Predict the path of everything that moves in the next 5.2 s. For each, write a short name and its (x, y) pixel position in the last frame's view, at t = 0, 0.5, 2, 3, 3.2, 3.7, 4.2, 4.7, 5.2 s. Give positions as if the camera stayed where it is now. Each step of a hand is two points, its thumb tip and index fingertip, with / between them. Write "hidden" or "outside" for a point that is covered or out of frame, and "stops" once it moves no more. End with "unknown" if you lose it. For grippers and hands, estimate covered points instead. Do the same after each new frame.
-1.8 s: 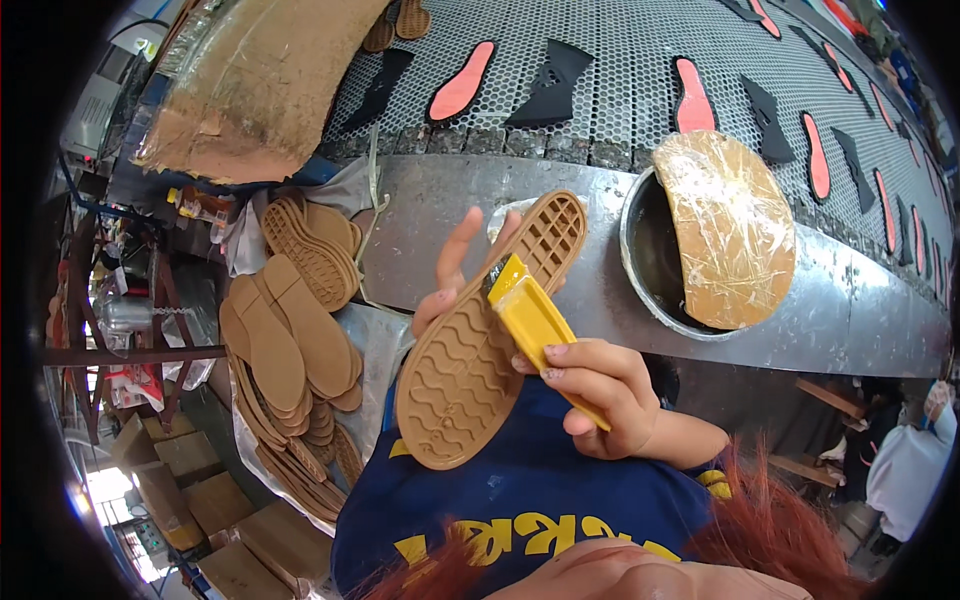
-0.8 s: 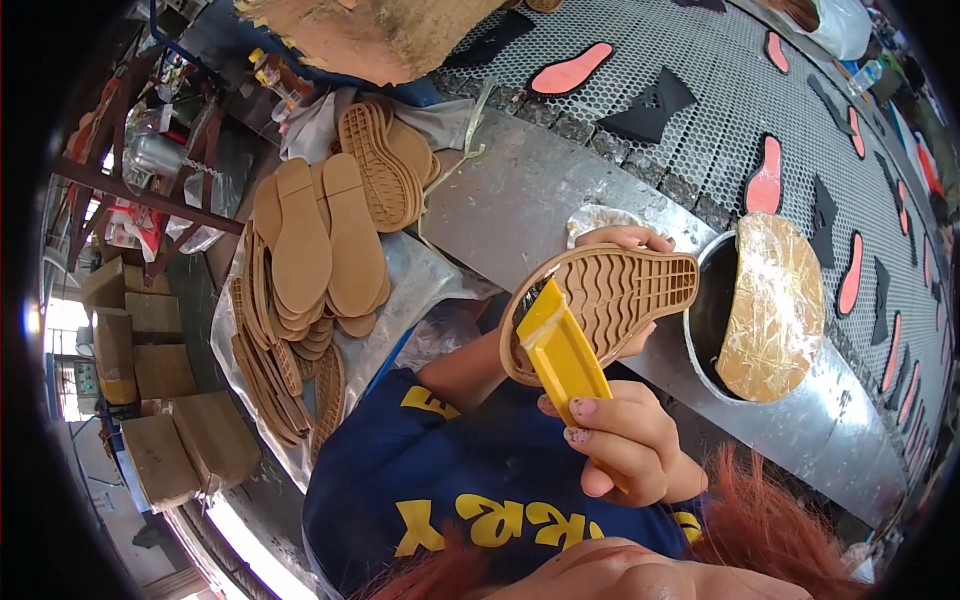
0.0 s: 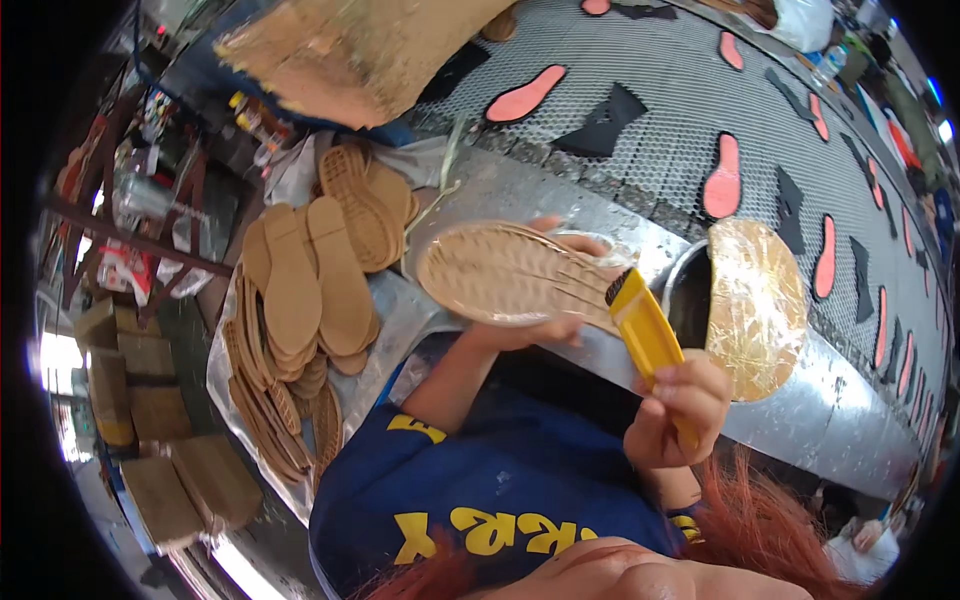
yellow glue brush: (648, 337) (653, 244) (639, 356) (756, 347) (739, 331) (726, 337) (726, 340) (733, 340) (730, 351)
tan rubber shoe sole: (518, 279) (552, 280) (555, 279) (574, 42) stops
tan rubber shoe sole: (339, 277) (339, 277) (339, 277) (339, 277) (339, 277) (341, 267) (450, 205) (589, 312) (583, 243)
left hand: (574, 323)/(565, 218) (521, 257)/(597, 281) (555, 247)/(609, 245) (445, 277)/(402, 244) (397, 297)/(356, 269) (405, 270)/(392, 235) (420, 221)/(422, 202) (565, 291)/(538, 247) (568, 297)/(561, 257)
right hand: (636, 392)/(662, 387) (660, 299)/(671, 275) (656, 383)/(670, 370) (775, 368)/(778, 354) (760, 353)/(764, 339) (747, 355)/(750, 343) (745, 360)/(748, 347) (734, 354)/(738, 342) (744, 355)/(745, 346)

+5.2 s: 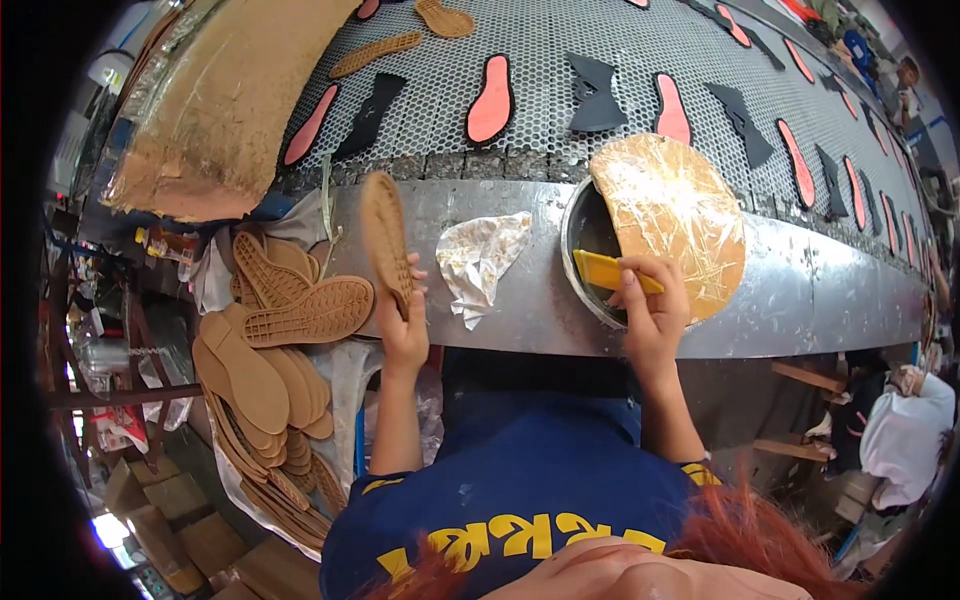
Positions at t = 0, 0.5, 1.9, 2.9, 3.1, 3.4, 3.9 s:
yellow glue brush: (612, 273) (675, 254) (597, 347) (619, 390) (616, 380) (606, 383) (714, 230)
tan rubber shoe sole: (387, 243) (555, 281) (585, 285) (602, 300) (594, 304) (593, 314) (557, 301)
left hand: (419, 292)/(403, 258) (476, 313)/(556, 285) (490, 283)/(573, 267) (477, 268)/(593, 254) (476, 268)/(596, 264) (480, 267)/(608, 281) (501, 272)/(585, 276)
right hand: (632, 270)/(628, 260) (719, 299)/(701, 268) (613, 381)/(617, 362) (673, 384)/(653, 387) (665, 366)/(650, 374) (661, 372)/(651, 378) (767, 254)/(758, 236)

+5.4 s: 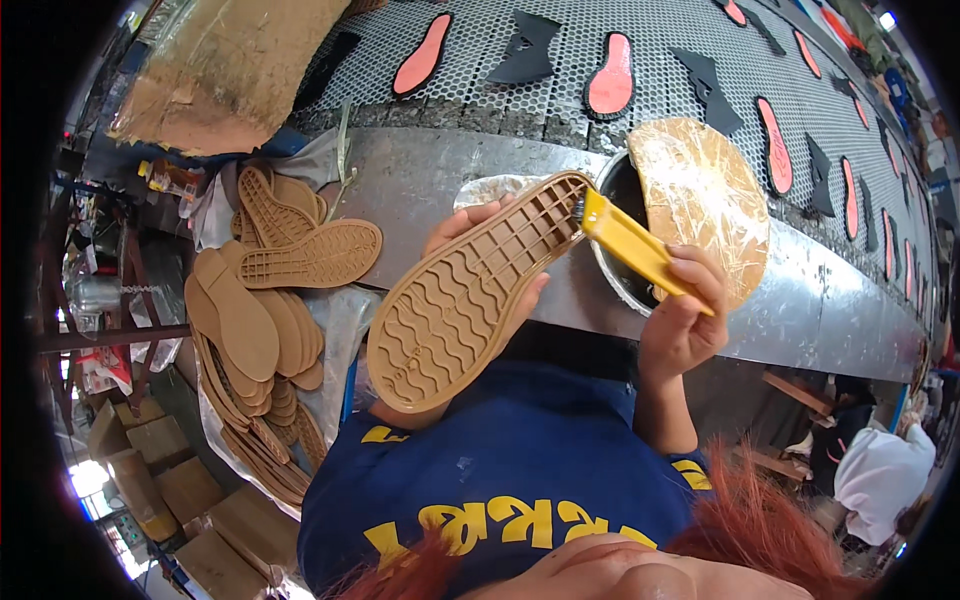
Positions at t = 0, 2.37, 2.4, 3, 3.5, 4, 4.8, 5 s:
yellow glue brush: (638, 247) (604, 205) (593, 202) (620, 195) (587, 224) (721, 280) (676, 260) (657, 264)
tan rubber shoe sole: (473, 292) (476, 226) (483, 231) (515, 254) (542, 249) (550, 54) outside outside
left hand: (542, 283)/(488, 207) (438, 224)/(525, 193) (445, 230)/(536, 202) (485, 226)/(561, 231) (498, 219)/(565, 219) (487, 9)/(540, 12) (366, 271)/(304, 253) (352, 294)/(298, 247)
right hand: (689, 296)/(678, 261) (649, 249)/(663, 243) (640, 240)/(652, 232) (635, 232)/(632, 215) (621, 247)/(629, 230) (753, 281)/(756, 268) (687, 262)/(685, 253) (670, 266)/(670, 259)

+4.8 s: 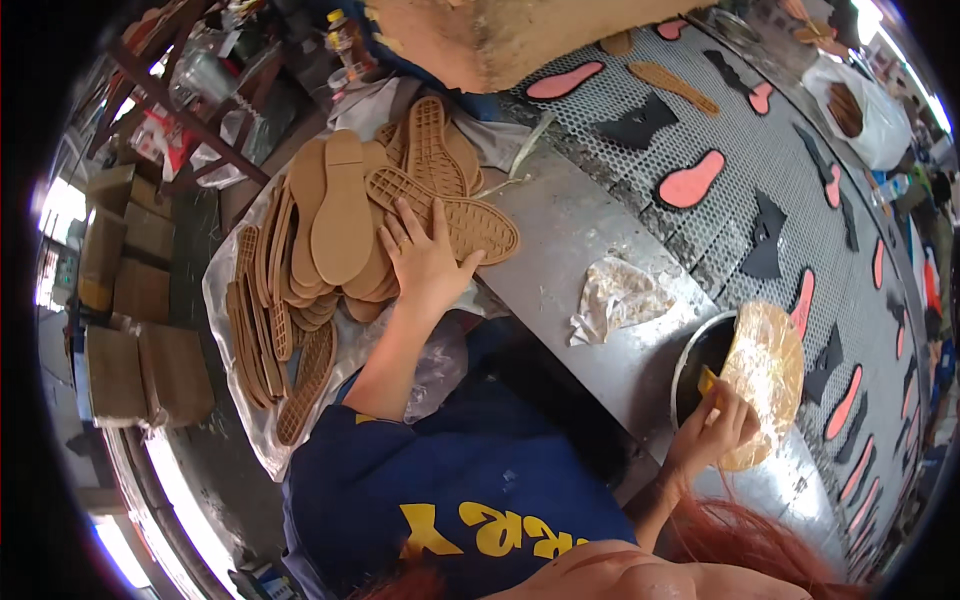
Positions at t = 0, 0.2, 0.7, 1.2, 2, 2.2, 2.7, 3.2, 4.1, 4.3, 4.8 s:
yellow glue brush: (710, 385) (695, 381) (705, 392) (761, 397) (731, 407) (710, 426) (691, 454) (675, 488) (684, 484) (801, 438) (741, 424)
tan rubber shoe sole: (446, 216) (448, 223) (477, 177) (634, 330) (681, 415) (683, 418) (702, 406) (704, 399) (689, 437) (695, 399) (670, 367)
left hand: (470, 251)/(431, 200) (450, 261)/(433, 193) (447, 205)/(443, 174) (598, 276)/(652, 293) (647, 369)/(687, 416) (652, 361)/(693, 405) (681, 338)/(721, 382) (694, 324)/(728, 359) (708, 367)/(729, 399) (681, 333)/(704, 354) (643, 351)/(582, 250)
right hand: (716, 391)/(719, 384) (703, 388)/(706, 383) (720, 399)/(725, 390) (770, 452)/(774, 420) (708, 439)/(735, 425) (698, 459)/(721, 440) (675, 487)/(701, 467) (685, 529)/(691, 498) (743, 486)/(728, 491) (813, 464)/(816, 458) (742, 436)/(752, 430)

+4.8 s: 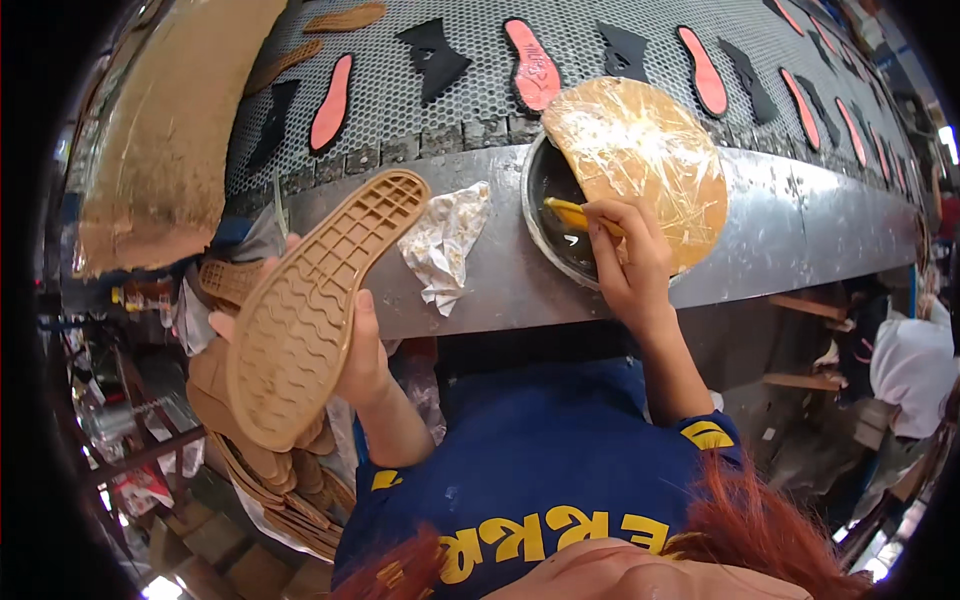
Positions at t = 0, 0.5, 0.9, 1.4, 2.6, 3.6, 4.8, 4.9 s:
yellow glue brush: (579, 216) (622, 197) (581, 240) (504, 336) (478, 409) (436, 220) (451, 196) (448, 200)
tan rubber shoe sole: (318, 304) (390, 296) (445, 329) (461, 332) (458, 319) (424, 300) (421, 283) (419, 287)
left hand: (356, 292)/(230, 303) (442, 308)/(317, 267) (498, 348)/(449, 274) (342, 354)/(399, 272) (428, 290)/(442, 209) (416, 350)/(452, 242) (355, 311)/(459, 242) (352, 296)/(450, 240)
right hand: (598, 223)/(596, 210) (674, 228)/(663, 209) (600, 284)/(617, 250) (534, 426)/(554, 366) (548, 506)/(583, 444) (501, 298)/(501, 284) (502, 272)/(486, 250) (496, 285)/(474, 266)

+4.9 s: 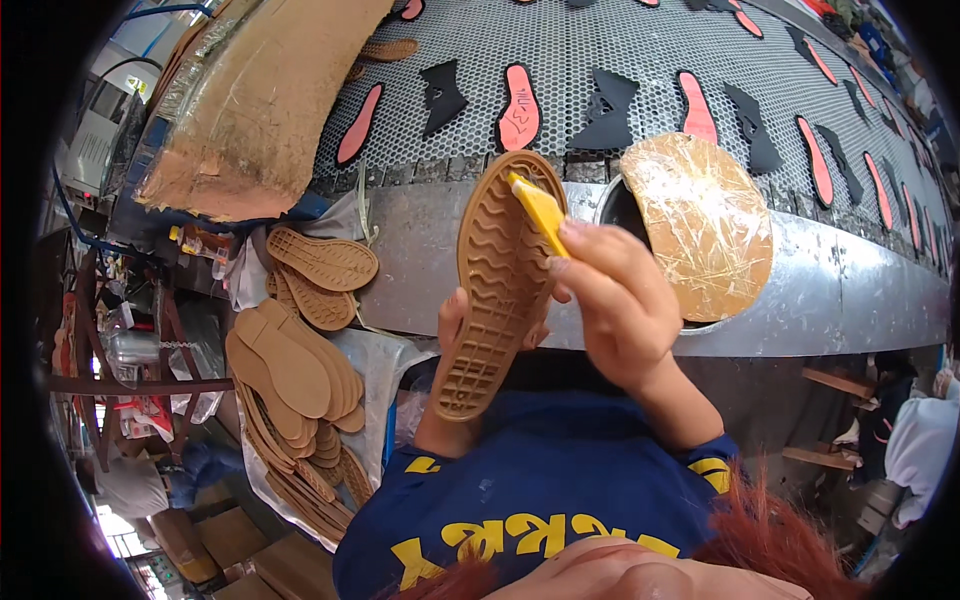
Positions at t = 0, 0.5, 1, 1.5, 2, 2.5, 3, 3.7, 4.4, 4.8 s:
yellow glue brush: (543, 214) (568, 231) (524, 302) (695, 247) (685, 253) (647, 253) (650, 260) (688, 236) (658, 257) (663, 261)
tan rubber shoe sole: (499, 285) (494, 286) (487, 281) (507, 228) (444, 56) stops
tan rubber shoe sole: (322, 256) (322, 256) (322, 256) (322, 256) (322, 256) (322, 252) (356, 295) (421, 241) (606, 292) (607, 291)
left hand: (436, 281)/(528, 252) (463, 251)/(537, 241) (462, 247)/(528, 233) (474, 183)/(509, 179) (500, 199)/(450, 152) (367, 274)/(345, 258) (274, 323)/(281, 290) (408, 276)/(445, 253) (535, 338)/(602, 316) (560, 362)/(605, 319)
right hand: (568, 293)/(556, 271) (586, 250)/(578, 231) (551, 297)/(542, 279) (715, 264)/(722, 245) (707, 271)/(713, 255) (660, 262)/(660, 247) (661, 267)/(661, 255) (737, 253)/(720, 235) (649, 337)/(671, 284) (663, 326)/(678, 284)

